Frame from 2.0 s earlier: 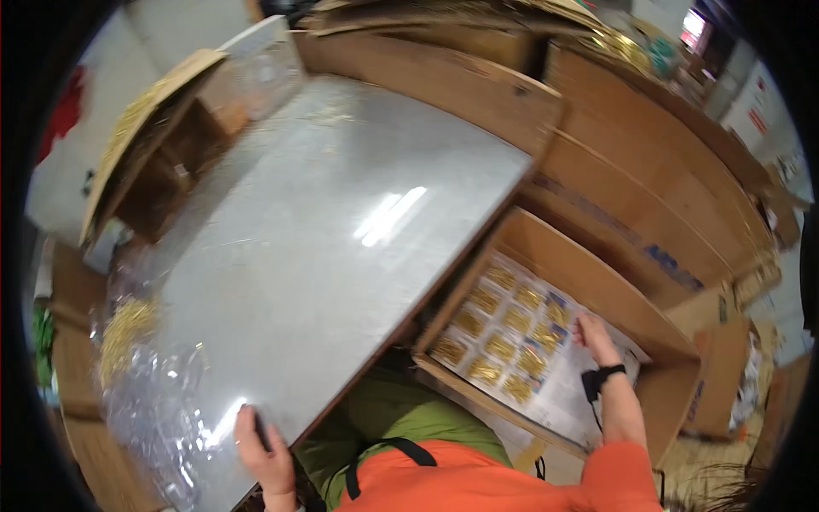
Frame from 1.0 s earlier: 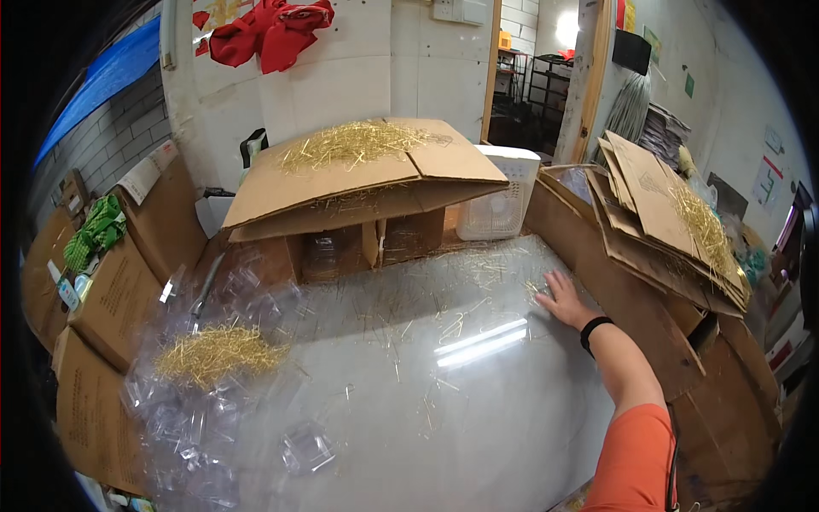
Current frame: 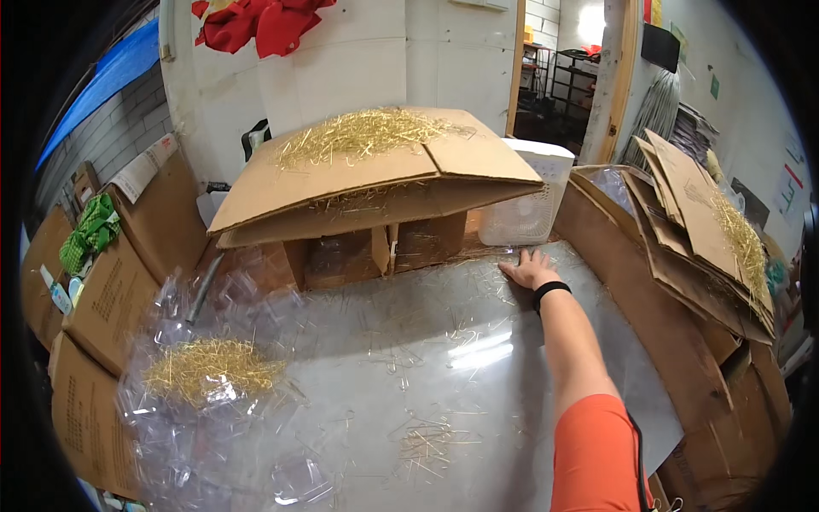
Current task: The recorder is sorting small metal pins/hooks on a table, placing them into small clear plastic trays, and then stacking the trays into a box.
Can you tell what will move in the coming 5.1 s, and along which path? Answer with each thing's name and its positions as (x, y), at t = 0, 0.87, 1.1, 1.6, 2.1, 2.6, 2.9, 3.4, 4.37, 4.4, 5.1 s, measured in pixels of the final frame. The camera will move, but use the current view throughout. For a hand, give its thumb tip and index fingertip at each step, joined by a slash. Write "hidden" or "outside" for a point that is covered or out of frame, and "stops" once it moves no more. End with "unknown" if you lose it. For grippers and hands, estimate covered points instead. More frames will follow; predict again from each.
small bunch of gold pins: (429, 444) (429, 444) (429, 444) (429, 444) (429, 444) (429, 452) (402, 460) (393, 466) outside stops
loose scatter of gold pins: (504, 282) (472, 291) (436, 332) (392, 388) stops
right hand: (501, 262)/(525, 249) (452, 290)/(466, 257) (421, 315)/(435, 281) (483, 299)/(503, 277) (512, 374)/(528, 342) (426, 492)/(437, 448) (401, 483)/(403, 442) (398, 470)/(396, 423) outside outside outside

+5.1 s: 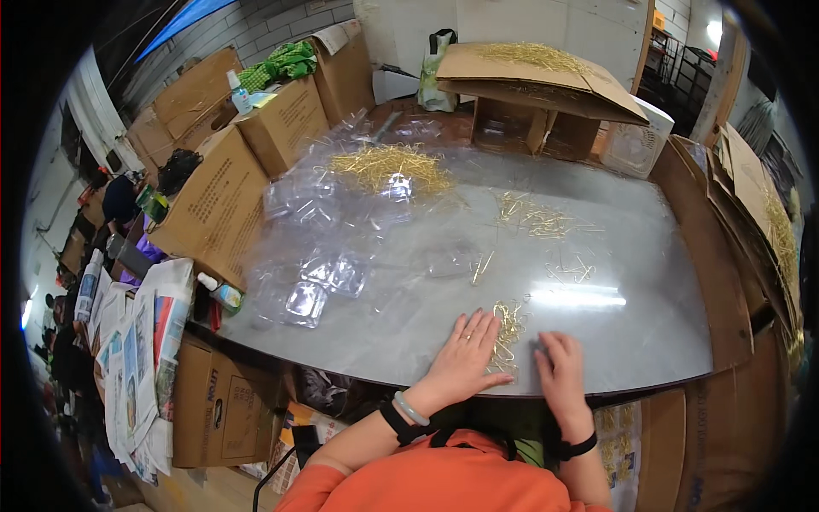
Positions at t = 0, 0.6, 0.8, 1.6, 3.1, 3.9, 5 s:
small bunch of gold pins: (505, 335) (504, 337) (499, 348) (503, 357) (490, 353) (465, 351) (492, 341)
left hand: (508, 378)/(491, 318) (510, 378)/(491, 315) (508, 377)/(487, 314) (497, 374)/(498, 334) (481, 371)/(484, 334) (456, 369)/(452, 329) (489, 351)/(486, 330)
right hand: (538, 354)/(541, 332) (533, 325)/(524, 297) (515, 351)/(506, 322) (510, 372)/(515, 349) (503, 365)/(509, 332) (484, 374)/(481, 351) (494, 344)/(498, 323)

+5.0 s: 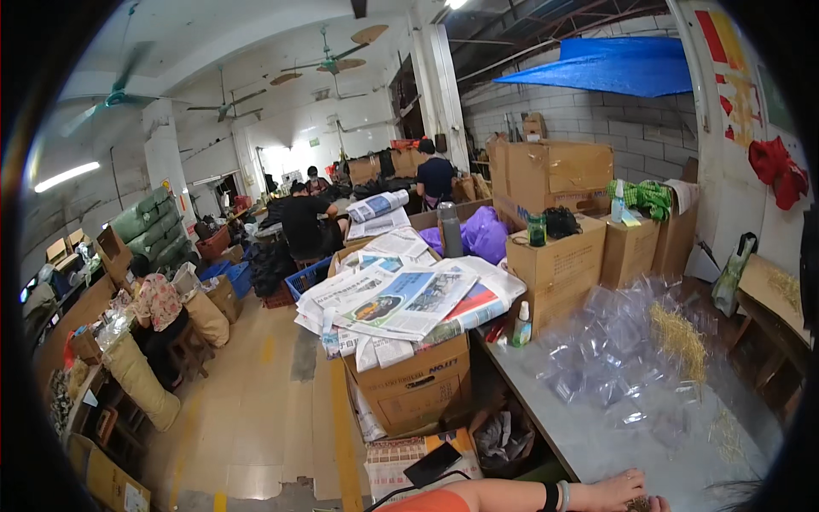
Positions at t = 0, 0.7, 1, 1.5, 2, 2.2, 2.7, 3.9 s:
small bunch of gold pins: (639, 504) (636, 505) (635, 505) outside outside outside (622, 508) (629, 504)
left hand: outside/(638, 497) (637, 503)/(654, 483) (619, 507)/(638, 490) outside/(640, 497) outside/(635, 500) outside/(637, 496) (605, 508)/(634, 480) (612, 510)/(631, 493)
right hand: (636, 508)/(652, 496) outside/(644, 497) (628, 506)/(647, 489) outside/(657, 508) outside/(652, 500) stops

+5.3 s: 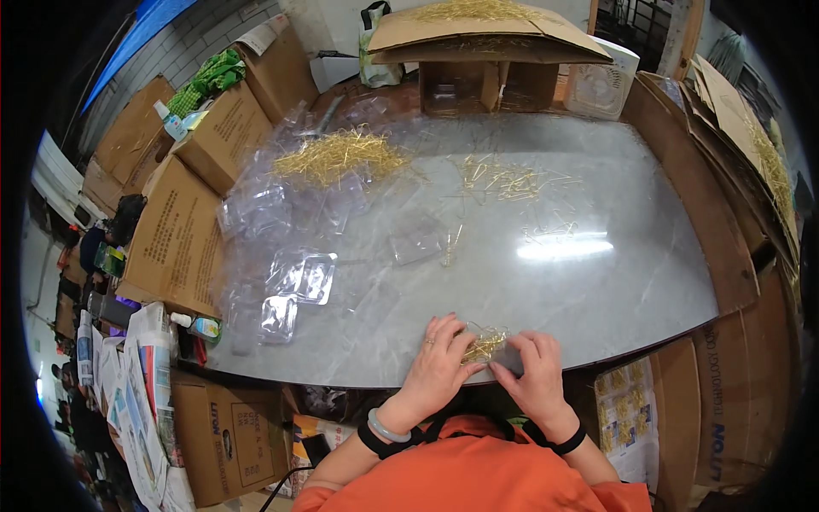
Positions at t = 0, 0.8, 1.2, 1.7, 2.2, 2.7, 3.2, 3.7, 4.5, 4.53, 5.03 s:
small bunch of gold pins: (484, 344) (459, 354) (466, 351) (464, 346) (467, 326) (458, 330) (457, 336) (436, 392) (462, 337) (462, 337) (486, 339)
clear plastic tray: hidden hidden hidden (364, 307) (401, 338) (429, 399) (452, 403) (441, 395) (463, 334) (463, 335) (489, 337)
left hand: (478, 364)/(473, 334) (450, 373)/(437, 326) (456, 368)/(457, 340) (367, 322)/(359, 330) (391, 329)/(394, 337) (401, 409)/(395, 415) (437, 409)/(439, 387) (440, 410)/(448, 383) (461, 359)/(451, 305) (460, 359)/(450, 305) (480, 365)/(476, 322)
right hand: (499, 362)/(507, 342) (476, 367)/(469, 330) (480, 365)/(468, 332) (482, 355)/(474, 327) (482, 338)/(483, 314) (471, 346)/(475, 317) (472, 348)/(463, 322) (460, 393)/(442, 370) (481, 349)/(472, 331) (480, 349)/(472, 331) (526, 306)/(521, 293)

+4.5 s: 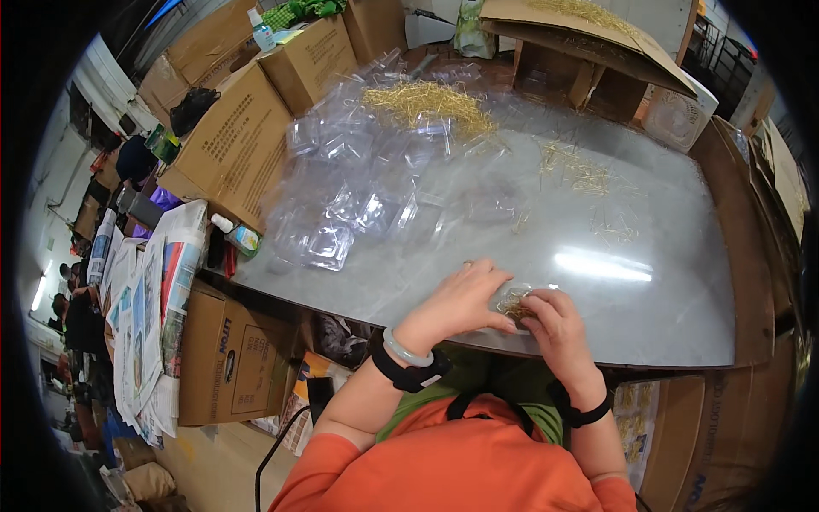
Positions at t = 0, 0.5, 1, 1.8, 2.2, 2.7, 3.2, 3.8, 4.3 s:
small bunch of gold pins: (513, 306) (536, 315) (543, 315) (530, 320) (526, 323) (529, 321) stops
clear plastic tray: (514, 305) (538, 313) (544, 315) (532, 318) (531, 322) stops
left hand: (505, 329)/(508, 273) (523, 339)/(530, 295) (526, 335)/(537, 303) (529, 337)/(529, 295) (527, 337)/(527, 294) (527, 338)/(534, 296) (524, 340)/(535, 299) (531, 341)/(534, 295) (531, 342)/(532, 305)
right hand: (527, 323)/(527, 301) (584, 290)/(580, 277) (560, 336)/(571, 301) (550, 324)/(556, 316) (557, 315)/(567, 297) (549, 305)/(547, 287) (546, 325)/(547, 309) (551, 319)/(549, 310) (556, 316)/(558, 303)

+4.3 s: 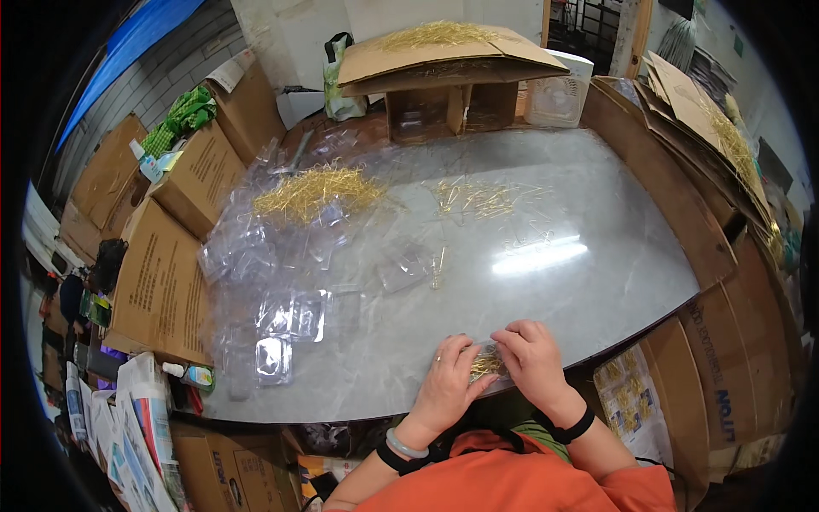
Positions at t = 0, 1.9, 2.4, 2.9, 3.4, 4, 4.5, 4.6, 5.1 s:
right hand: (504, 346)/(500, 335) (509, 342)/(512, 339) (506, 360)/(504, 355) (501, 327)/(505, 323) (510, 343)/(514, 342) (515, 354)/(514, 349) (501, 353)/(505, 347) (501, 353)/(503, 345) (498, 358)/(494, 346)

